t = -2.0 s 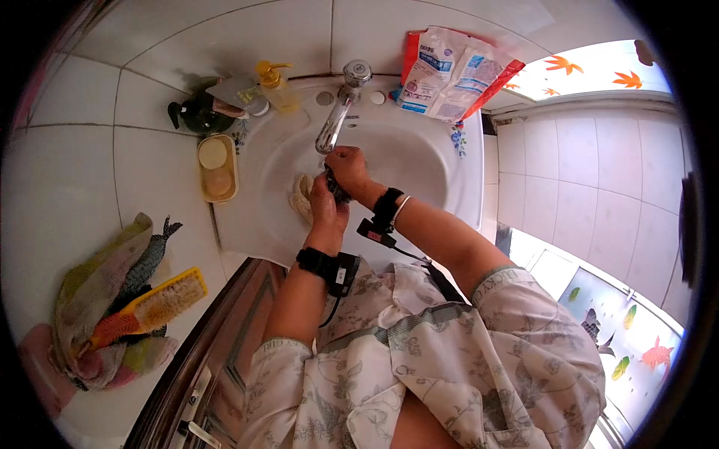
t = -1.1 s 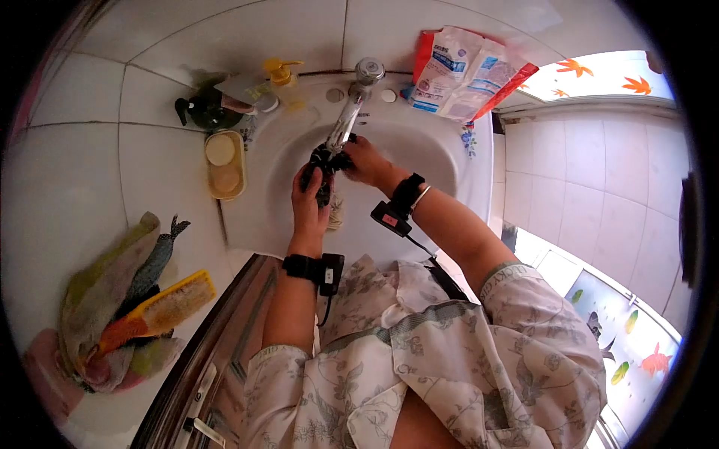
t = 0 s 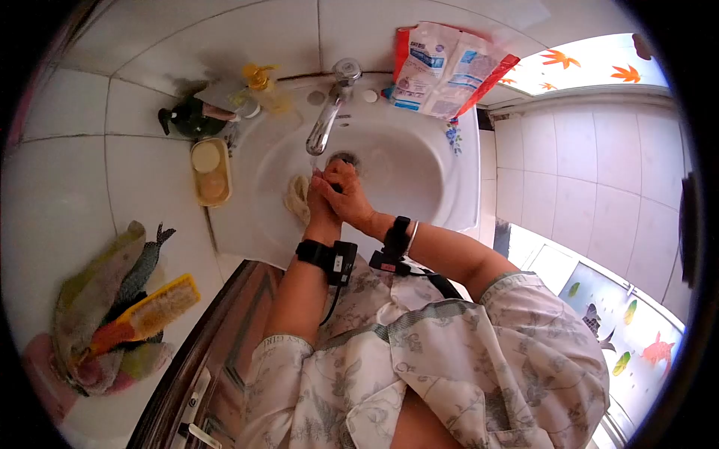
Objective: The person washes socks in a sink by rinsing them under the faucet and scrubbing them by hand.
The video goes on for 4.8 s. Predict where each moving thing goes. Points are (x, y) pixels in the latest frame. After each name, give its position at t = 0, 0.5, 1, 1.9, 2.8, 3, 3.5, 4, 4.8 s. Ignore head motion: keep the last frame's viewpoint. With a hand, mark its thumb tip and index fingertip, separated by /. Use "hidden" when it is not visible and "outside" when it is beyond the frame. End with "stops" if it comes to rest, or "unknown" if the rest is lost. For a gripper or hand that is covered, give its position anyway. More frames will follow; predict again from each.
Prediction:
black socks with white stripes: (335, 187) (341, 195) (336, 194) (318, 168) (333, 188) (329, 196) (343, 183) (352, 188) (353, 195)
left hand: (321, 169)/(339, 163) (324, 174)/(335, 171) (321, 175)/(333, 175) (316, 170)/(303, 156) (321, 179)/(320, 170) (317, 188)/(315, 179) (325, 174)/(330, 169) (338, 176)/(352, 173) (339, 179)/(349, 178)
right hand: (321, 176)/(328, 176) (328, 167)/(332, 174) (330, 162)/(336, 171) (333, 141)/(322, 143) (362, 81)/(344, 61) (356, 82)/(338, 64) (350, 114)/(369, 98) (341, 172)/(349, 172) (343, 166)/(347, 173)

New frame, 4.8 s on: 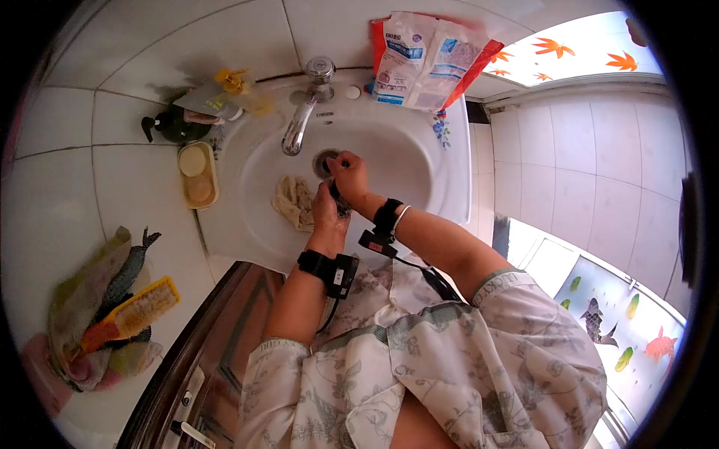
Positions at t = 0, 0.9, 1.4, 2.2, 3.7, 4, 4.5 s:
black socks with white stripes: (338, 193) (335, 181) (338, 176) (336, 192) (339, 202) (330, 188) (331, 186)
left hand: (323, 178)/(334, 176) (317, 189)/(312, 183) (319, 178)/(317, 173) (324, 177)/(335, 173) (325, 184)/(336, 185) (301, 175)/(315, 180) (304, 185)/(311, 184)
right hand: (327, 164)/(332, 171) (354, 171)/(349, 169) (362, 151)/(356, 155) (331, 172)/(336, 173) (326, 158)/(332, 175) (361, 151)/(345, 157) (348, 164)/(347, 167)

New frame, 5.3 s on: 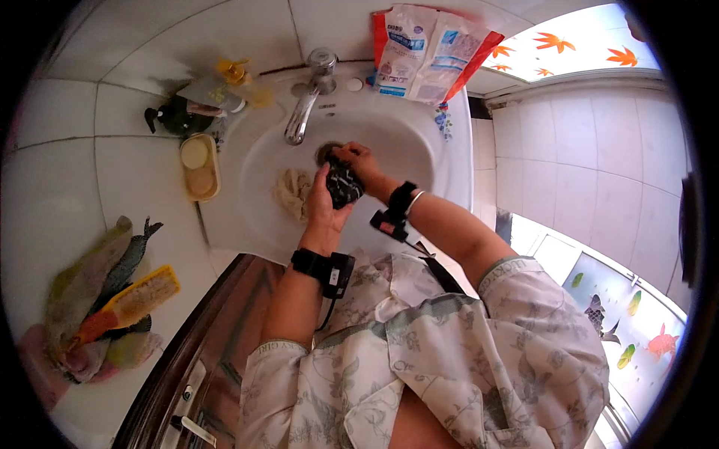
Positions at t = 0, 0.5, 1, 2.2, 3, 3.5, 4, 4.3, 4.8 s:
black socks with white stripes: (343, 183) (339, 176) (336, 187) (310, 179) (287, 184) (297, 157) (300, 145) (289, 157) (313, 167)
left hand: (325, 165)/(336, 163) (322, 181)/(331, 180) (323, 168)/(335, 169) (292, 166)/(305, 170) (270, 172)/(285, 175) (279, 146)/(294, 149) (277, 141)/(287, 138) (284, 145)/(295, 141) (296, 150)/(311, 148)
right hand: (337, 150)/(339, 155) (344, 147)/(342, 142) (323, 161)/(330, 164) (317, 77)/(346, 61) (324, 114)/(319, 111) (314, 134)/(313, 132) (326, 120)/(318, 115) (292, 161)/(291, 145) (294, 168)/(303, 167)

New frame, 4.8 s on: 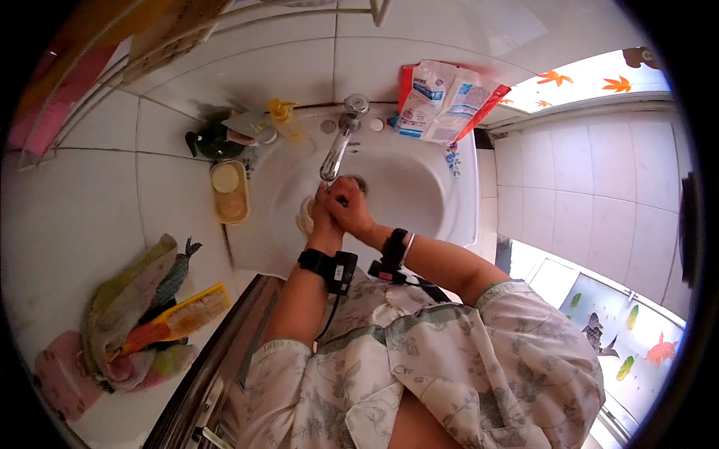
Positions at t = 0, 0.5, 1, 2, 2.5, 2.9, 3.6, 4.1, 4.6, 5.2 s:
black socks with white stripes: (339, 200) (345, 203) (336, 199) (340, 189) (331, 199) (332, 203) (340, 199) (303, 197) (338, 209) (335, 203)
left hand: (323, 183)/(337, 182) (332, 188)/(342, 185) (316, 191)/(328, 189) (323, 170)/(332, 170) (317, 181)/(333, 179) (316, 185)/(330, 183) (317, 188)/(326, 187) (294, 211)/(284, 204) (323, 183)/(336, 182) (321, 193)/(333, 193)
right hand: (324, 201)/(332, 200) (338, 179)/(342, 185) (337, 164)/(336, 175) (341, 190)/(344, 190) (325, 197)/(331, 199) (323, 192)/(328, 191) (350, 168)/(338, 180) (321, 174)/(319, 173) (320, 190)/(331, 188) (329, 168)/(330, 174)

